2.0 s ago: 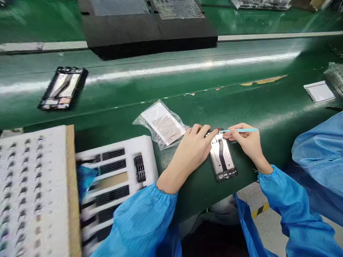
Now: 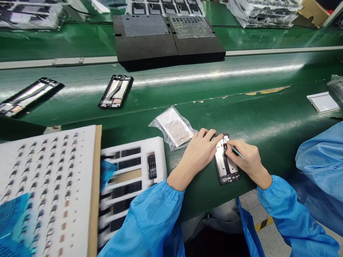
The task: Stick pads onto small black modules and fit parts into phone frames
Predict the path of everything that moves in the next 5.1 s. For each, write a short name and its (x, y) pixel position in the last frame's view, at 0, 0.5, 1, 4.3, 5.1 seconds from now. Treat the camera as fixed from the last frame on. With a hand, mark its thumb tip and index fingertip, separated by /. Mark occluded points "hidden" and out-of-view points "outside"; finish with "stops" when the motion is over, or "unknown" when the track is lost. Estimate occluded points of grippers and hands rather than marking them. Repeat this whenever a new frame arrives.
light blue tweezers: (236, 151) (238, 178) (238, 172) (246, 152) (267, 142)
black phone frame with flex cable: (29, 97) (29, 97) (29, 97) (152, 125) (234, 167)
left hand: (215, 143)/(222, 135) (206, 150)/(212, 137) (161, 188)/(174, 170) (107, 121)/(136, 111) (232, 178)/(249, 181)
right hand: (230, 146)/(225, 148) (230, 172)/(226, 163) (227, 177)/(229, 158) (241, 152)/(239, 142) (260, 138)/(256, 135)

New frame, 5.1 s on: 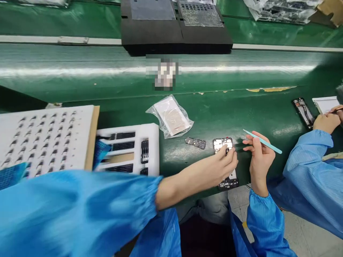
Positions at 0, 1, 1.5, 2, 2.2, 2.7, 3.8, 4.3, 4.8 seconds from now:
light blue tweezers: (263, 141) (254, 149) (247, 146) (247, 146) (253, 148) (244, 178) (205, 186) (186, 189) (165, 183)
left hand: (222, 173)/(239, 178) (194, 180)/(202, 172) (218, 167)/(222, 158) (218, 167)/(222, 158) (217, 166)/(223, 158) (212, 169)/(214, 168) unknown
right hand: (255, 137)/(252, 133) (239, 144)/(239, 141) (233, 144)/(231, 141) (233, 143)/(230, 141) (235, 145)/(234, 142) (223, 173)/(220, 169) unknown

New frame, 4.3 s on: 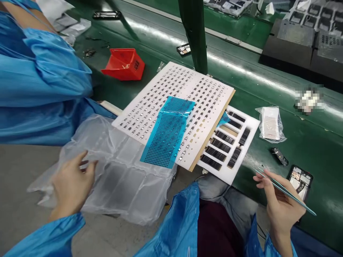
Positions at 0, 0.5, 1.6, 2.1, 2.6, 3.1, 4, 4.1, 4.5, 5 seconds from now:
light blue tweezers: (285, 191) (281, 176) (210, 129) (209, 129) (209, 129) (215, 132) (304, 213) (311, 217) (319, 218) (318, 201)
small black module: hidden hidden hidden hidden hidden (190, 130) (261, 175) (269, 176) (288, 179) (289, 184)
right hand: (262, 177)/(264, 172) (260, 165)/(264, 160) (193, 127)/(198, 129) (193, 127)/(199, 129) (194, 127)/(199, 129) (199, 129)/(204, 132) (274, 193)/(282, 189) (279, 195)/(292, 191) (289, 196)/(307, 194) (306, 193)/(302, 191)

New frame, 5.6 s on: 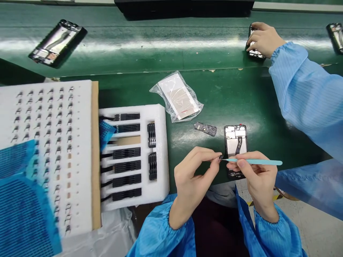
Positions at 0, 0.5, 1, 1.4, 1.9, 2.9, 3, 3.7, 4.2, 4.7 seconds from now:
light blue tweezers: (252, 161) (269, 132) (265, 129) (265, 131) (272, 133) (211, 95) (211, 95) (225, 95) (265, 128) (264, 127)
left hand: (215, 156)/(220, 159) (226, 147)/(232, 153) (230, 144)/(236, 146) (232, 143)/(237, 142) (229, 147)/(234, 149) (185, 117)/(190, 121) (185, 116)/(190, 120) (185, 116)/(189, 118) (226, 139)/(228, 141) (228, 138)/(231, 138)
right hand: (235, 161)/(236, 158) (253, 126)/(253, 127) (246, 126)/(247, 129) (305, 86)/(306, 95) (258, 126)/(258, 127) (192, 101)/(200, 102) (191, 102)/(200, 103) (205, 102)/(211, 103) (248, 125)/(249, 126) (247, 124)/(247, 126)

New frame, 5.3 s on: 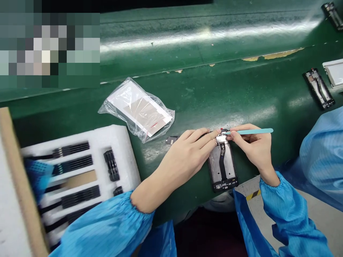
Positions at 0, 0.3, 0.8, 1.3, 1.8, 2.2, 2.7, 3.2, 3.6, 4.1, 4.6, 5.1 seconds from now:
light blue tweezers: (249, 132) (247, 134) (246, 143) (244, 148) (248, 150) (243, 148) (241, 152) (260, 160) (237, 159) hidden hidden hidden
black phone frame with flex cable: (222, 161) (222, 161) (222, 161) (222, 161) (222, 161) (222, 161) (222, 161) (222, 161) (223, 162) (230, 151) (235, 80) (216, 31)
black phone frame with flex cable: (44, 49) (44, 49) (44, 49) (44, 49) (44, 49) (44, 49) (44, 49) (44, 49) (44, 49) (44, 49) (44, 49) (131, 21)
left hand: (212, 146)/(217, 144) (212, 146)/(219, 143) (212, 146)/(221, 142) (213, 146)/(218, 141) (214, 147)/(218, 141) (214, 147)/(218, 140) (213, 147)/(221, 138) (210, 149)/(216, 147) (171, 179)/(170, 188) (117, 207)/(134, 212) (124, 61)/(102, 47) (134, 43)/(114, 20)
right hand: (230, 132)/(231, 133) (230, 134)/(228, 134) (232, 138)/(224, 139) (230, 141)/(221, 142) (231, 140)/(226, 139) (230, 140)/(224, 141) (229, 141)/(222, 142) (241, 147)/(237, 144) (220, 164)/(233, 146) (225, 158)/(236, 143) (226, 88)/(242, 84) (212, 28)/(225, 34)

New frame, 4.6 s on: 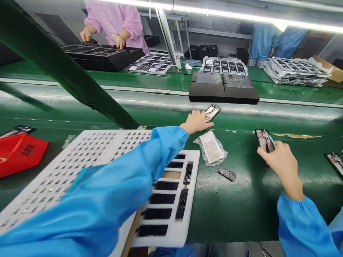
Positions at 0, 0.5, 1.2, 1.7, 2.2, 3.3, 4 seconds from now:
light blue tweezers: hidden hidden (285, 192) (229, 195) (182, 195) (131, 203) (145, 206)
black phone frame with flex cable: (266, 145) (256, 118) (257, 121) (257, 121) hidden hidden hidden
black phone frame with flex cable: (211, 113) (220, 110) (251, 207) (247, 208) stops
small black module: hidden hidden hidden hidden hidden (104, 212) (116, 214)
left hand: (213, 125)/(206, 118) (218, 118)/(214, 110) (257, 215)/(263, 208) (170, 224)/(181, 215) (84, 243)/(91, 227) (108, 237)/(118, 217) (95, 225)/(96, 218)
right hand: (260, 148)/(270, 147) (254, 116)/(260, 119) (282, 174)/(279, 189) (221, 195)/(221, 195) (167, 206)/(173, 193) (110, 210)/(125, 206) (128, 211)/(140, 207)

